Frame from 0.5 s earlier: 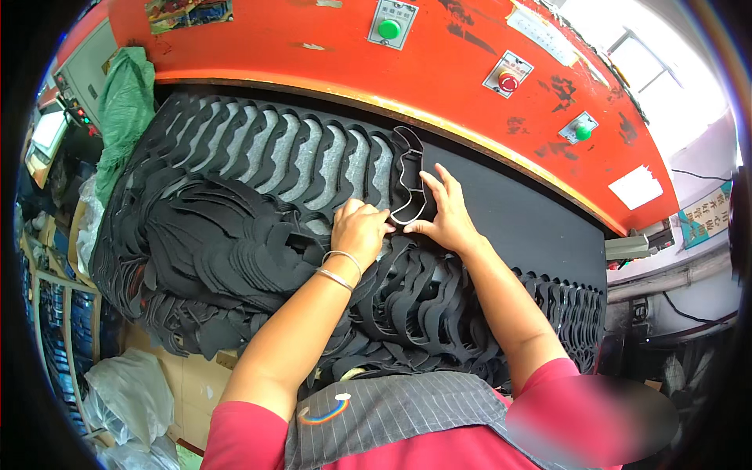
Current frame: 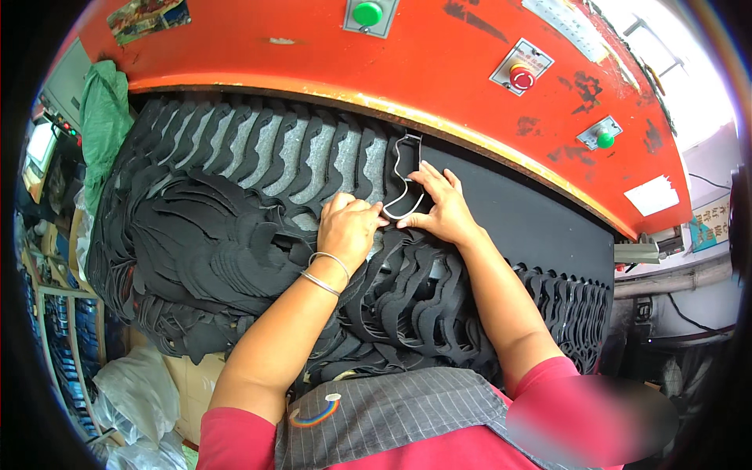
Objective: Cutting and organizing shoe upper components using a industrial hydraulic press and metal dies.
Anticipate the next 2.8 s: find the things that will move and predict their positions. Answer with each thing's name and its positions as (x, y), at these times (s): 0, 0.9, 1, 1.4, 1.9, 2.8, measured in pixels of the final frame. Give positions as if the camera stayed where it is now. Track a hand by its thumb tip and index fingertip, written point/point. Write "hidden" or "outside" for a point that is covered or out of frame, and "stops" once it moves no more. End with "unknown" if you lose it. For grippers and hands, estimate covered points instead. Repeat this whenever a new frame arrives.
curved metal cutting die: (405, 177) hidden hidden hidden (413, 155) (412, 192)
sliding press bed with black fabric: (390, 247) (390, 247) (390, 247) (397, 190) (400, 213) (389, 274)
left hand: (381, 221)/(379, 207) (398, 46)/(382, 58) (421, 148)/(395, 158) (379, 281)/(380, 256) (371, 320)/(366, 298) (374, 290)/(369, 250)
right hand: (400, 231)/(413, 176) (622, 113)/(637, 110) (585, 147)/(592, 133) (428, 278)/(455, 263) (426, 332)/(452, 305) (428, 208)/(430, 208)

